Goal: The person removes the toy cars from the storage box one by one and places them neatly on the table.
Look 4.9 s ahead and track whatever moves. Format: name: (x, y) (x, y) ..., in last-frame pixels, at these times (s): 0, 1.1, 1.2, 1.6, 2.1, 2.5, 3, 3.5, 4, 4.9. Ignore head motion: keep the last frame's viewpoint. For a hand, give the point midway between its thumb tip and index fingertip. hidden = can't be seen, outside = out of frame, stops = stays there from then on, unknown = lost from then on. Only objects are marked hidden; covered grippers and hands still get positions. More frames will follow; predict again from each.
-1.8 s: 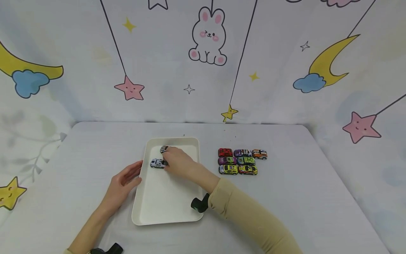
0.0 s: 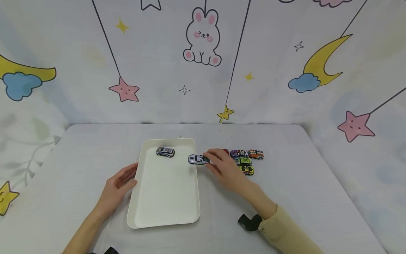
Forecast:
white and blue toy car: (199, 159) (259, 161) stops
right hand: (206, 161) (266, 162) (268, 162) (270, 163) (269, 163) (268, 163) (269, 160) (229, 166) (192, 168) (171, 156)

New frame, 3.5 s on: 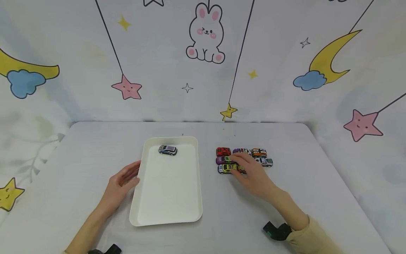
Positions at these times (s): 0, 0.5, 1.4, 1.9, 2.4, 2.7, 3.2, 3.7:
silver and purple toy car: (168, 150) (168, 150) (168, 150) (168, 151) (171, 153) (173, 156) (177, 161) hidden
right hand: (232, 165) (194, 167) (173, 154) (173, 154) (177, 156) (178, 160) (181, 162) unknown

